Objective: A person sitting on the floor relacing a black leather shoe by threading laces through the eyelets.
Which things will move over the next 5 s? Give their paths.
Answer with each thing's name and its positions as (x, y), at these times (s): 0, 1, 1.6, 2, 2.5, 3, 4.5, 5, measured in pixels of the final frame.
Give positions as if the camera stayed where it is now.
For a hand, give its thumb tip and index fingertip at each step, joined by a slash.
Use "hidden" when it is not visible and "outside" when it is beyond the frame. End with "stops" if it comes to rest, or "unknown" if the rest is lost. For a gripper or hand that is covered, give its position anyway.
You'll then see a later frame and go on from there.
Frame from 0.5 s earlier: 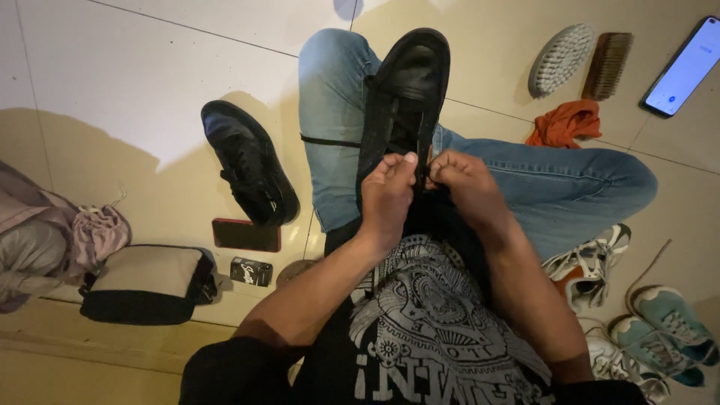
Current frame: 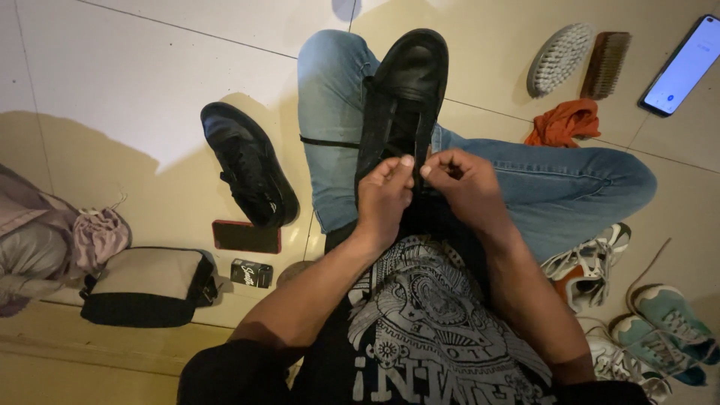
black shoelace: (417, 166) (417, 159) (417, 161) (422, 161) (427, 167) (428, 170) (425, 172) (448, 183)
left hand: (409, 159)/(415, 165) (414, 164)/(420, 159) (411, 164)/(415, 173) (417, 166)/(419, 178) (418, 165)/(420, 181) (415, 168)/(418, 183) (425, 170)/(422, 168) (418, 189)/(417, 168)
right hand: (423, 168)/(423, 165) (431, 160)/(430, 157) (431, 172)/(426, 162) (437, 165)/(434, 168) (432, 166)/(432, 162) (436, 165)/(434, 169) (432, 172)/(433, 185) (484, 217)/(476, 216)

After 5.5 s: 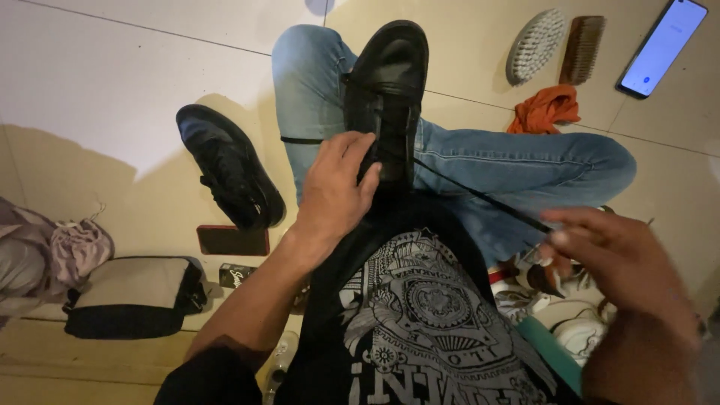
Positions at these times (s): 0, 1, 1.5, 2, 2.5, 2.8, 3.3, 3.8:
black leather shoe: (384, 108) (384, 111) (386, 113) (393, 114) (389, 120) (389, 120) (389, 120) (377, 123)
black shoelace: (472, 191) (513, 194) (536, 196) (561, 216) (446, 166) (441, 164) (345, 245) (281, 231)
left hand: (376, 165)/(372, 135) (377, 163)/(377, 138) (446, 178)/(447, 159) (470, 181)/(470, 177) (550, 206)/(541, 198) (586, 226)/(570, 210) (406, 281)/(417, 239) (216, 265)/(230, 256)

